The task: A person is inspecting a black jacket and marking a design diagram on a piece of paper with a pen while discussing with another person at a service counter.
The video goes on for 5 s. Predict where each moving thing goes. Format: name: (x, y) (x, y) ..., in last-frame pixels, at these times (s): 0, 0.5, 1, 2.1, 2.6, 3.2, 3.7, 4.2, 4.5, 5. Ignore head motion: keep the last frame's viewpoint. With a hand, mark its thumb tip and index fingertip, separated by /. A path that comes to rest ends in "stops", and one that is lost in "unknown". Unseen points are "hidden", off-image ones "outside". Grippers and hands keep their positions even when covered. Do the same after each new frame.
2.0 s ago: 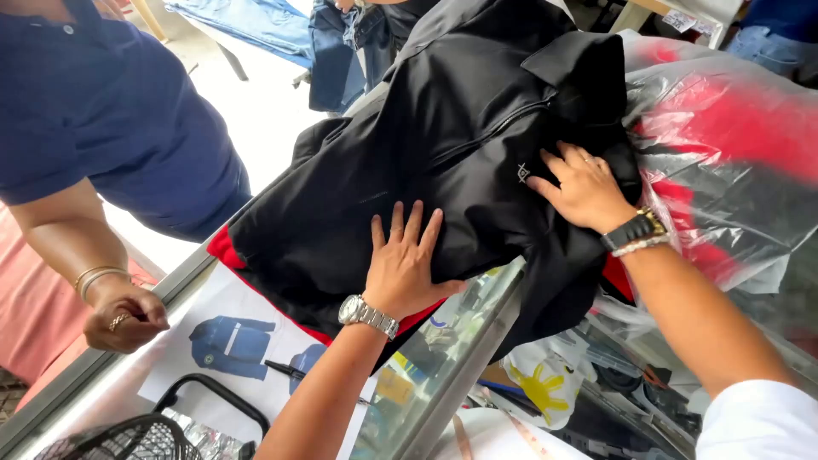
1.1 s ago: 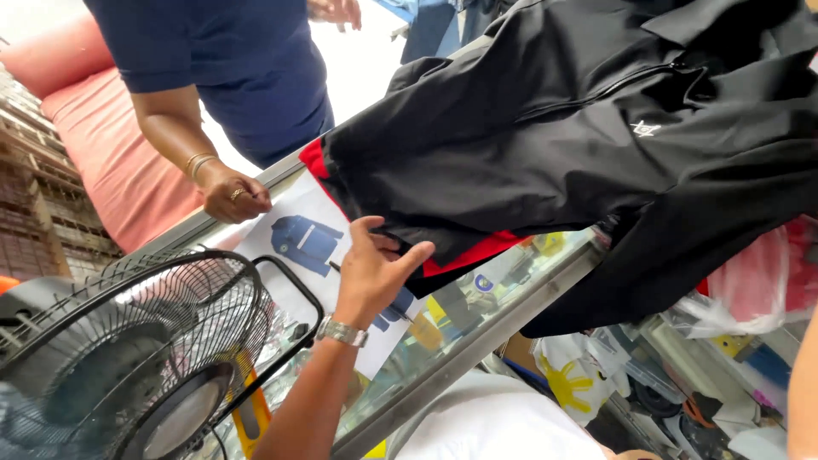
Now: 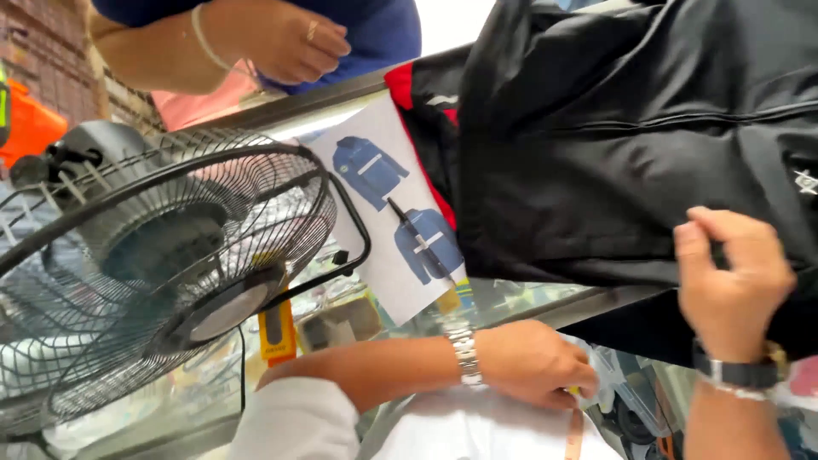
black jacket with red lining: (639, 153) (590, 132) (622, 129) (681, 133) (684, 122) (684, 122) (585, 148) (627, 140) (627, 148) (674, 141)
left hand: (568, 400)/(580, 394) (587, 401)/(598, 393) (582, 402)/(587, 391) (578, 409)/(592, 396) (574, 409)/(595, 396) (578, 410)/(594, 398) (590, 421)/(599, 400) (581, 387)/(572, 372) (506, 251)/(500, 227) (519, 215)/(513, 215)
right hand: (697, 227)/(702, 217) (588, 242)/(595, 238) (589, 245)/(595, 237) (596, 241)/(600, 238) (566, 108)/(593, 72) (494, 251)/(498, 192) (578, 157)/(586, 140) (503, 237)/(511, 210) (624, 130)/(632, 140) (631, 130)/(637, 140)

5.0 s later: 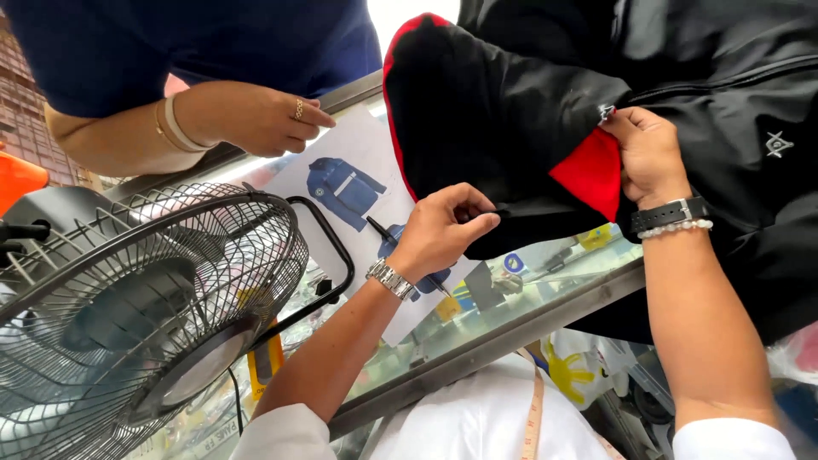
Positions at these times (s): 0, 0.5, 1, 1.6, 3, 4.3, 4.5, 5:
black jacket with red lining: (639, 128) (643, 124) (637, 117) (699, 126) (530, 125) stops
left hand: (496, 219)/(490, 219) (490, 227)/(495, 201) (494, 226)/(496, 227) (516, 301)/(511, 271) (585, 407)/(587, 391) (577, 384)/(571, 383) (579, 388)/(585, 388) (579, 381)/(593, 385)
right hand: (602, 116)/(608, 126) (597, 115)/(604, 124) (597, 114)/(604, 126) (515, 201)/(548, 151) (555, 232)/(561, 227) (562, 230)/(566, 231) (533, 223)/(534, 221) (380, 203)/(340, 172)

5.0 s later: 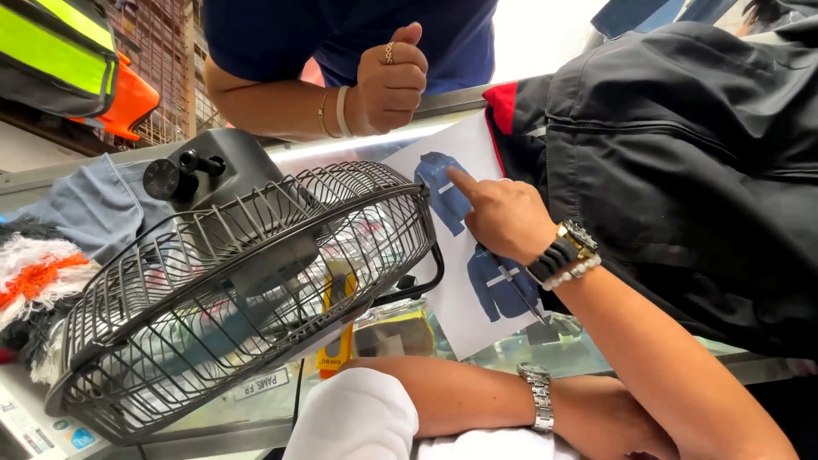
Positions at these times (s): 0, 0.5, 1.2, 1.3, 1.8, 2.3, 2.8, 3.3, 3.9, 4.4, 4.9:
left hand: (643, 458)/outside outside outside outside (650, 455)/(654, 459) (651, 457)/(669, 456) outside outside outside outside outside/(642, 459)
right hand: (479, 214)/(449, 173) (513, 257)/(509, 249) (512, 227)/(492, 216) (496, 214)/(472, 189) (479, 204)/(452, 167) (464, 214)/(438, 193) (475, 191)/(468, 162) (490, 184)/(467, 162) (490, 189)/(460, 165) (469, 209)/(430, 192) (463, 215)/(430, 192)

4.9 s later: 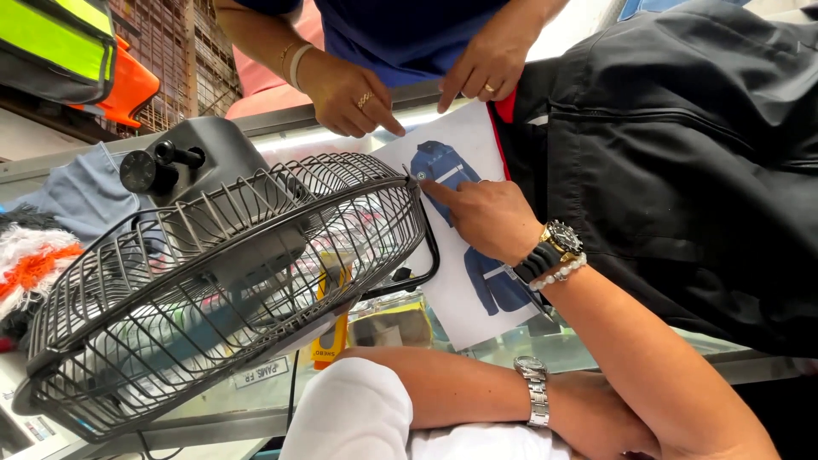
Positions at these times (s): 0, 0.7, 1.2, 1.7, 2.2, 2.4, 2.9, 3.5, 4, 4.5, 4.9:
black pen: (541, 304) (541, 304) (518, 275) (497, 246) (477, 219) (478, 213) (635, 200) (619, 214) (617, 211) (627, 213) (631, 217)
left hand: (636, 457)/(635, 454) (646, 458)/outside outside outside outside (632, 436)/(637, 428) (549, 340)/(561, 290) (556, 344)/(572, 280) (558, 341)/(573, 279) (569, 358)/(578, 283) (570, 360)/(576, 281)
right hand: (459, 207)/(425, 183) (432, 224)/(428, 203) (414, 251)/(416, 212) (441, 213)/(437, 193) (495, 244)/(483, 213) (496, 235)/(479, 195) (630, 185)/(622, 153) (616, 195)/(601, 172) (616, 192)/(599, 169) (625, 192)/(608, 169) (628, 195)/(619, 171)

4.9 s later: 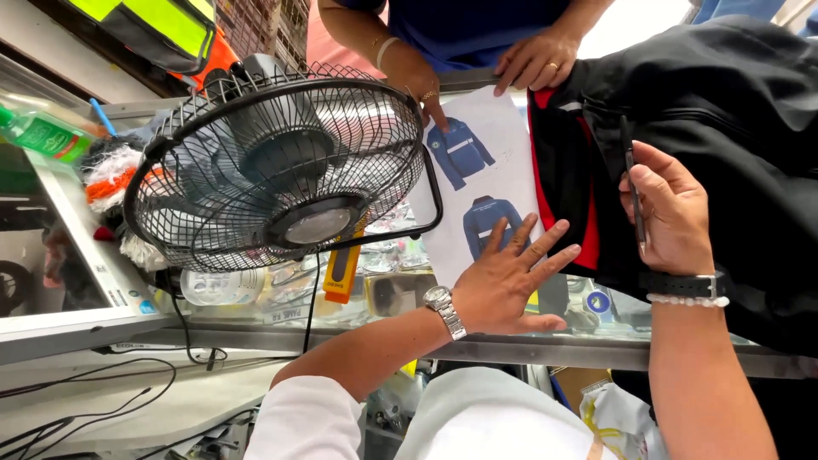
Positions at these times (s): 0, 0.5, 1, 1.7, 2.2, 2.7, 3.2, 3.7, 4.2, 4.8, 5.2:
black pen: (634, 187) (485, 201) (481, 209) (482, 209) (482, 210) (481, 209) (482, 207) (483, 206) (486, 200) (504, 189) (502, 183)
left hand: (564, 325)/(578, 248) (559, 317)/(551, 264) (557, 316)/(545, 276) (558, 316)/(540, 279) (558, 315)/(546, 272) (558, 315)/(545, 272) (558, 318)/(541, 274) (558, 317)/(539, 278) (558, 316)/(545, 272) (559, 315)/(551, 265) (560, 314)/(551, 266)
right hand: (634, 168)/(630, 148) (483, 198)/(471, 178) (476, 205)/(465, 190) (476, 203)/(466, 189) (477, 204)/(465, 188) (477, 205)/(465, 188) (477, 203)/(465, 188) (481, 203)/(469, 189) (482, 202)/(492, 150) (498, 179)/(500, 195) (499, 177)/(484, 189)

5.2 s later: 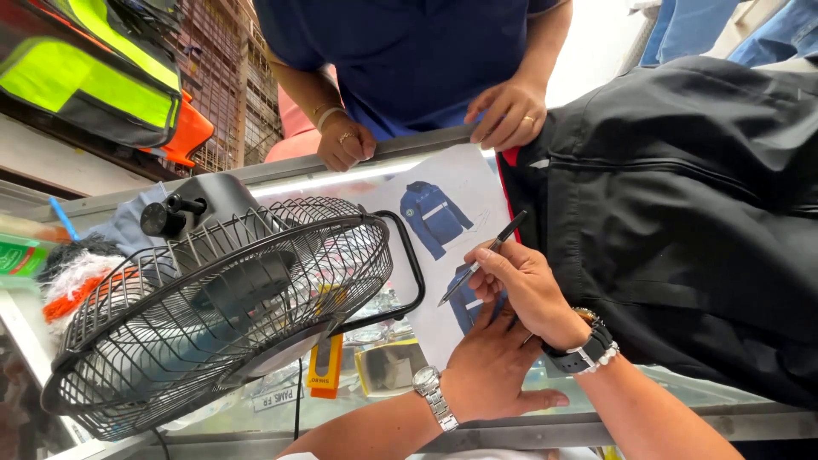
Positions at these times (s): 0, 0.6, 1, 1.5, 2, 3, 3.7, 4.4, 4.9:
black pen: (484, 257) (491, 264) (490, 269) (490, 275) (613, 301) hidden (583, 305) (568, 352) (572, 313)
left hand: (564, 398)/(548, 334) (563, 400)/(549, 334) (562, 400)/(546, 339) (571, 398)/(543, 338) (548, 394)/(541, 311) (565, 405)/(553, 332) (523, 422)/(505, 344) (509, 440)/(493, 359) outside/(500, 369)
right hand: (480, 252)/(467, 263) (470, 264)/(473, 272) (471, 267)/(465, 274) (468, 273)/(461, 272) (591, 304)/(585, 280) unknown

